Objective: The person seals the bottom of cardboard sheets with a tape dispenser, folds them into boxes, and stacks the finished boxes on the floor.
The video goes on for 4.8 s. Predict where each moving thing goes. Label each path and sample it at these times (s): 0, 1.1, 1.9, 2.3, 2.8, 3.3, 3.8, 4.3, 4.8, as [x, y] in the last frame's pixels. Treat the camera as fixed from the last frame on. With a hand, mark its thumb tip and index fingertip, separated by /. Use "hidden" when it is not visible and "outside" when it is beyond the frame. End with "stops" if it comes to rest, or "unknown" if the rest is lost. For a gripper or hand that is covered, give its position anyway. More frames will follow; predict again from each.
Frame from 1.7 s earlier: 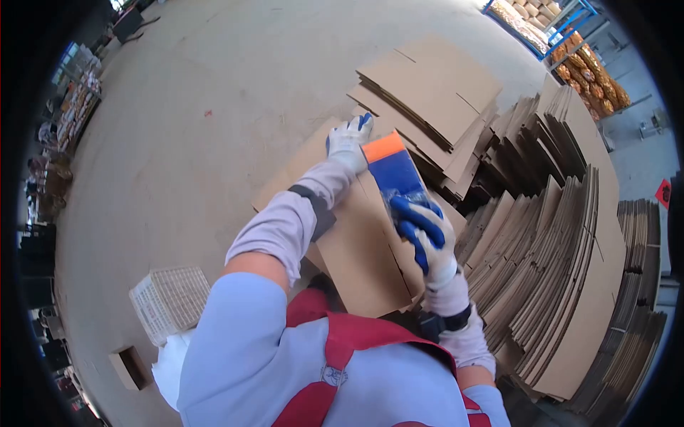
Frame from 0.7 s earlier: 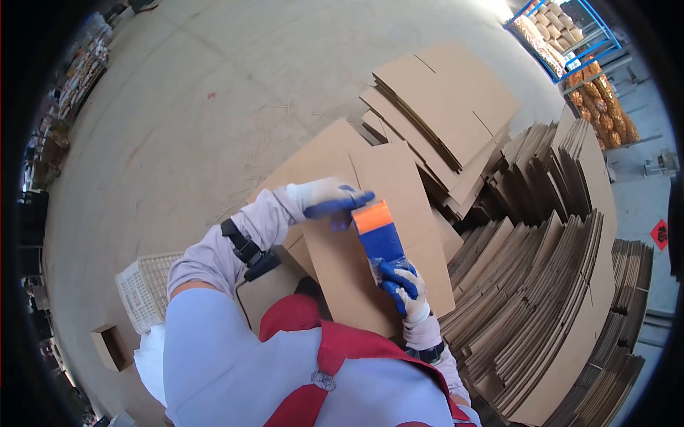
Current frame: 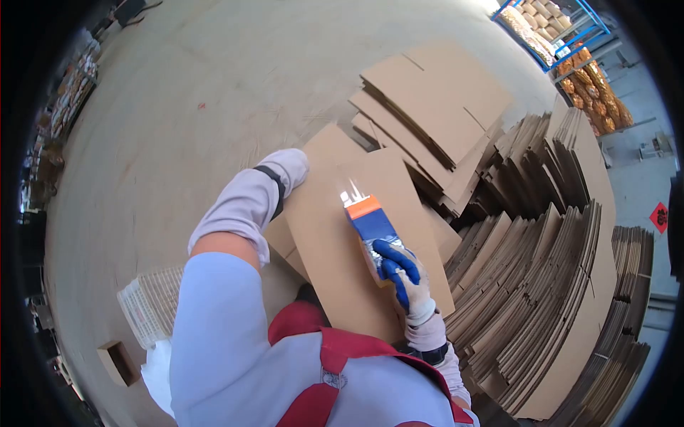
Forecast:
blue and orange tape dispenser: [374, 228] [393, 358] [413, 284] outside [359, 299] [392, 309] [398, 323] [428, 293] [511, 249]
brown cardboard box: [358, 243] [398, 285] [269, 286] hidden outside outside outside hidden hidden
brown cardboard box: [326, 147] [326, 147] [326, 147] [326, 147] [340, 227] [339, 233] [347, 248] [369, 259] [411, 276]
left hand: [331, 161]/[320, 159] [414, 341]/[440, 318] [199, 346]/[182, 335] unknown
right hand: [391, 266]/[383, 249] [399, 349]/[394, 341] [387, 267]/[390, 257] outside [370, 306]/[365, 298] [402, 315]/[397, 306] [388, 323]/[387, 296] [412, 307]/[417, 291] [492, 266]/[497, 255]

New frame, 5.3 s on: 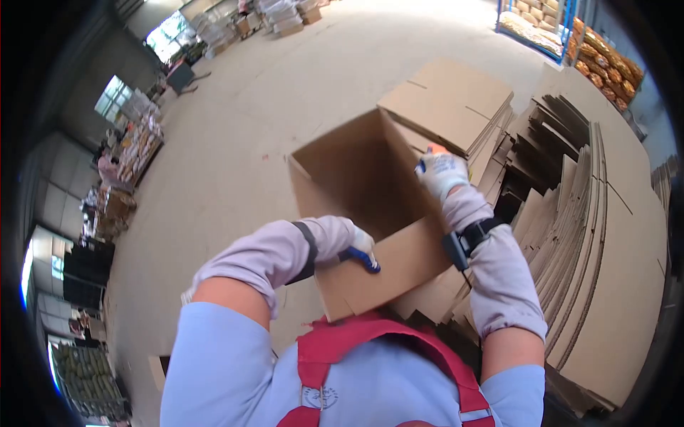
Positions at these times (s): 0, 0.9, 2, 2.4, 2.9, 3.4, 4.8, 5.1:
blue and orange tape dispenser: [435, 155] [393, 186] [356, 192] [354, 195] [352, 175] [357, 185] [421, 311] [412, 293]
brown cardboard box: [369, 213] [364, 210] [336, 180] [336, 180] [370, 210] [374, 211] [388, 228] [382, 218]
left hand: [381, 271]/[371, 264] [313, 158]/[306, 144] [317, 150]/[327, 160] [342, 174]/[346, 185] [340, 158]/[338, 158] [361, 148]/[351, 144] [380, 197]/[381, 175] [351, 156]/[339, 155]
right hand: [422, 166]/[428, 164] [379, 219]/[377, 208] [365, 220]/[363, 214] [367, 223]/[361, 217] [361, 193]/[358, 191] [373, 203]/[367, 200] [416, 316]/[414, 315] [409, 292]/[411, 287]

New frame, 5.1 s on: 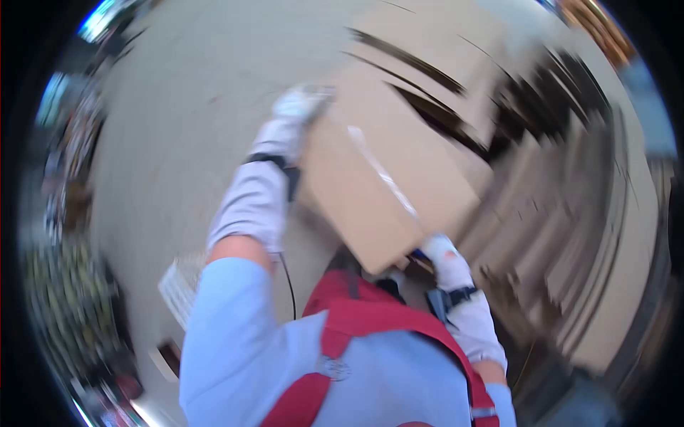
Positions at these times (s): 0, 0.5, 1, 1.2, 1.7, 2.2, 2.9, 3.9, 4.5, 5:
blue and orange tape dispenser: [419, 256] [342, 305] [250, 351] [336, 247] [424, 281] [409, 220] [462, 232] [492, 250] [500, 323] [461, 352]
brown cardboard box: [385, 176] [211, 320] outside hidden hidden hidden hidden hidden hidden hidden
brown cardboard box: [313, 207] [313, 207] [313, 207] [313, 207] [361, 167] [328, 205] [404, 212] [400, 272] [404, 306] [413, 326]
left hand: [332, 93]/[312, 92] [159, 365]/[155, 363] outside [251, 263]/[246, 262] [341, 212]/[334, 224] [327, 208]/[320, 203] [397, 223]/[416, 194] [462, 362]/[451, 344] [435, 359]/[427, 349] [400, 399]/[388, 392]
right hand: [416, 256]/[416, 248] [331, 233]/[324, 227] [266, 352]/[255, 353] [347, 248]/[337, 242] [432, 284]/[430, 279] [414, 247]/[411, 226] [456, 253]/[456, 235] [489, 260]/[488, 243] [487, 339]/[493, 322] [446, 368]/[445, 365]

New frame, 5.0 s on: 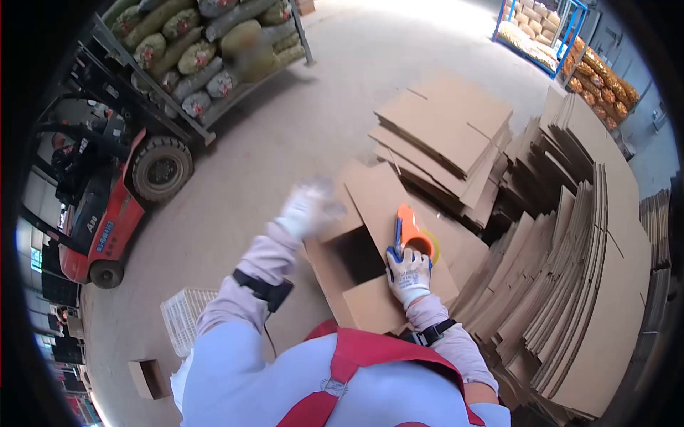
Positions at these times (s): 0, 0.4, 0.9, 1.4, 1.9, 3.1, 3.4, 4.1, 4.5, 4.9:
blue and orange tape dispenser: [411, 235] [419, 275] [419, 317] [444, 317] [472, 322] [469, 310] [462, 302] [455, 297] [453, 291] [449, 293]
brown cardboard box: [374, 251] [391, 270] [431, 292] [431, 292] [431, 292] [431, 292] [428, 289] [423, 283] stops
left hand: [338, 217]/[334, 206] [386, 227]/[375, 204] [392, 281]/[389, 267] [429, 305]/[430, 307] [437, 316]/[443, 304] [412, 242]/[411, 235] [390, 227]/[383, 229] [392, 229]/[389, 227] [388, 226]/[384, 222] [357, 222]/[350, 216]
right hand: [389, 265]/[390, 253] [410, 302]/[404, 293] [429, 340]/[424, 334] [458, 343]/[453, 337] [484, 340]/[478, 335] [485, 337]/[476, 328] [477, 323]/[467, 312] [468, 320]/[460, 307] [468, 315]/[456, 302] [466, 322]/[455, 309]

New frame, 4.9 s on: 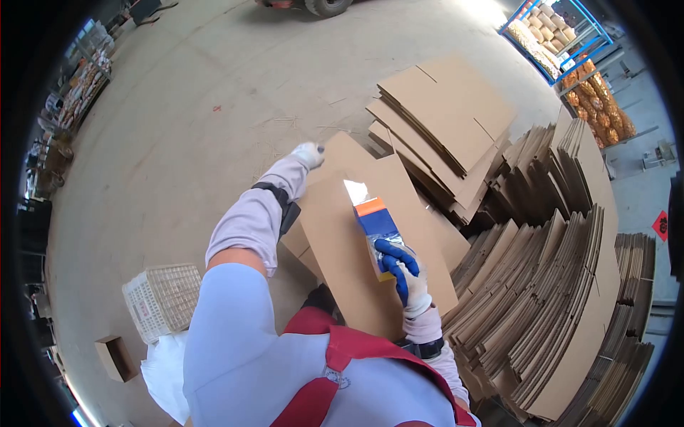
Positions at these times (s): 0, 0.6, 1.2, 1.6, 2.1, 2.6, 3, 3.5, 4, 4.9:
blue and orange tape dispenser: [378, 230] [376, 231] [428, 349] [417, 347] [403, 346] [406, 311] [357, 333] [223, 372] [405, 314] [409, 325]
brown cardboard box: [369, 246] [367, 248] [362, 248] [354, 241] [354, 221] [361, 234] [241, 249] hidden hidden hidden
brown cardboard box: [446, 240] [446, 240] [446, 240] [446, 240] [446, 240] [446, 240] [446, 240] [446, 240] [354, 223] [357, 230]
left hand: [323, 161]/[320, 154] [343, 149]/[338, 165] [377, 161]/[358, 145] [410, 259]/[413, 222] [408, 311]/[430, 283] [349, 149]/[325, 145] [123, 284]/[123, 270] [100, 389]/[92, 381] [306, 248]/[290, 255] [321, 272]/[309, 271]
right hand: [388, 262]/[380, 247] [388, 263]/[381, 250] [445, 378]/[433, 372] [421, 368]/[416, 361] [402, 352]/[397, 345] [402, 298]/[404, 295] [340, 277]/[342, 274] [248, 393]/[223, 380] [409, 320]/[404, 313] [415, 340]/[412, 329]

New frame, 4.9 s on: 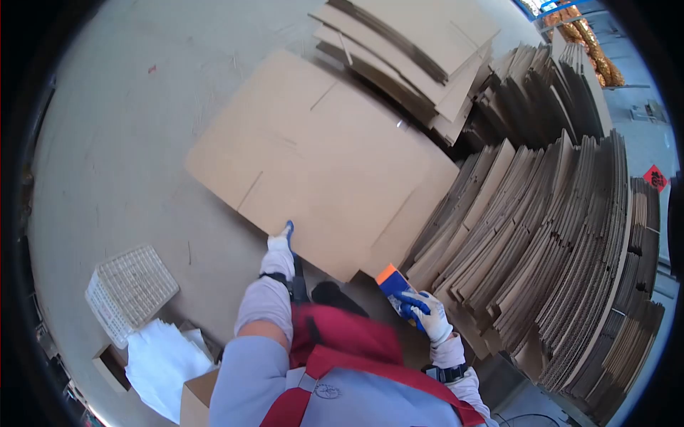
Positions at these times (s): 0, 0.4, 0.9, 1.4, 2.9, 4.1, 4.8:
blue and orange tape dispenser: [398, 290] [406, 261] [461, 236] [482, 204] [532, 168] [432, 147] [352, 135]
brown cardboard box: [321, 165] [290, 204] [337, 163] [360, 157] [350, 179] [349, 183] [341, 174]
left hand: [287, 223]/[275, 223] [271, 271]/[267, 259] [389, 208]/[408, 108] [375, 181]/[376, 154] [288, 52]/[268, 28] [332, 42]/[311, 24] [293, 4]/[301, 11]
right hand: [407, 309]/[402, 295] [415, 290]/[409, 271] [410, 295]/[428, 255] [465, 240]/[468, 215] [487, 188]/[493, 181] [400, 208]/[393, 184] [367, 221]/[349, 192]

